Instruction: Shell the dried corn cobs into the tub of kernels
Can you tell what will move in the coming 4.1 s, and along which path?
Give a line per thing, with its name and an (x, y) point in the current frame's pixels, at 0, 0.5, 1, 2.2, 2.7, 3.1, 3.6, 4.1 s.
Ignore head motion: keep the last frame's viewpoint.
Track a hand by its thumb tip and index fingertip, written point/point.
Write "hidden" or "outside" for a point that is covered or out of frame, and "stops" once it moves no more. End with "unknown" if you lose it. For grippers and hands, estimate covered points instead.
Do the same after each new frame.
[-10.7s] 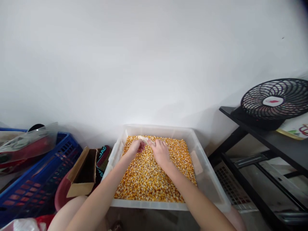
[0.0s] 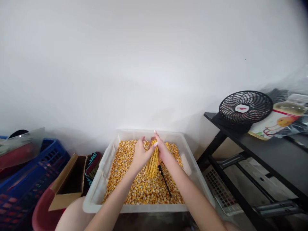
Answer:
yellow dried corn cob: (153, 160) (146, 150) (142, 154) (145, 153) (148, 142) (139, 141) (142, 144) (143, 142)
left hand: (156, 148)/(150, 141) (140, 138)/(140, 140) (133, 140)/(134, 146) unknown
right hand: (150, 137)/(149, 140) (144, 149)/(146, 141) (142, 163)/(144, 151) (146, 157)/(146, 155) (152, 142)/(147, 145) (155, 136)/(150, 140) (152, 146)/(154, 150) (144, 154)/(145, 145)

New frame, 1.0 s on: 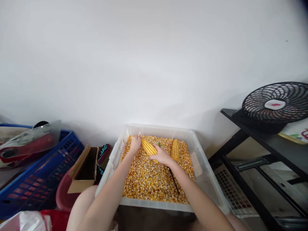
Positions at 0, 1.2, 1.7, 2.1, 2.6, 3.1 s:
yellow dried corn cob: (149, 149) (153, 148) (157, 137) (147, 137) (150, 139) (151, 137)
right hand: (150, 158)/(151, 146) (154, 153)/(154, 151) (161, 138)/(156, 140) (164, 132)/(158, 135) (159, 142)/(162, 146) (152, 149)/(153, 141)

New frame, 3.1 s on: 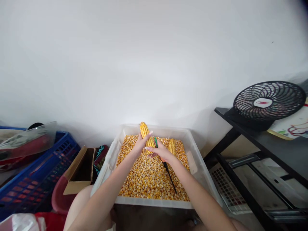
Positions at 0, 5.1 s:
right hand: (148, 149)/(149, 140) (157, 139)/(155, 138)

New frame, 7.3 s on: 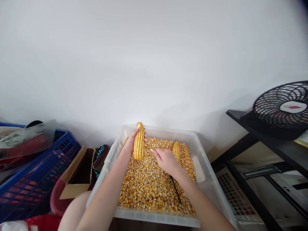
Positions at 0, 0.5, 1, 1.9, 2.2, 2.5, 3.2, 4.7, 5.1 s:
yellow dried corn cob: (139, 141) (141, 144) (143, 147) (145, 149) (143, 149) (142, 150) (142, 150) (145, 153) (144, 153)
small green-handled tool: (151, 150) (149, 153) (149, 157) (151, 156) (150, 156) (149, 156) hidden (154, 158) (151, 159)
left hand: (139, 127)/(146, 130) (144, 130)/(148, 134) (149, 135)/(151, 139) (153, 137)/(153, 138) (147, 132)/(147, 139) (146, 133)/(147, 139) (145, 134)/(146, 139) (151, 137)/(152, 143) (152, 139)/(154, 144)
right hand: (154, 152)/(156, 157) (152, 154)/(156, 157) (150, 157)/(154, 160) (153, 156)/(156, 158) (151, 157)/(154, 159) (150, 158)/(153, 160) (149, 162)/(149, 161) (151, 158)/(154, 161) (151, 159)/(153, 161)

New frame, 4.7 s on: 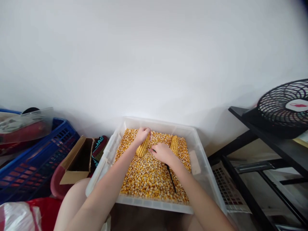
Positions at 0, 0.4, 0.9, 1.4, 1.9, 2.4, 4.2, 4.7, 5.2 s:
yellow dried corn cob: (143, 144) (143, 145) (149, 149) (143, 145) (142, 144) (140, 143) (140, 145) (146, 149) (143, 146)
small green-handled tool: (152, 150) (150, 151) (151, 153) (152, 154) (151, 151) (148, 150) (144, 153) (149, 155) (151, 155)
left hand: (151, 130)/(151, 135) (152, 131)/(153, 137) (161, 140)/(158, 145) (151, 130)/(152, 136) (148, 129)/(149, 134) (144, 127)/(147, 130) (144, 130)/(146, 132) (154, 136)/(155, 141) (150, 132)/(151, 136)
right hand: (150, 150)/(152, 153) (149, 151)/(151, 153) (151, 157)/(153, 158) (149, 156)/(151, 157) (148, 151)/(151, 154) (147, 151)/(150, 153) (144, 153)/(146, 155) (148, 156)/(149, 158) (148, 157)/(151, 159)

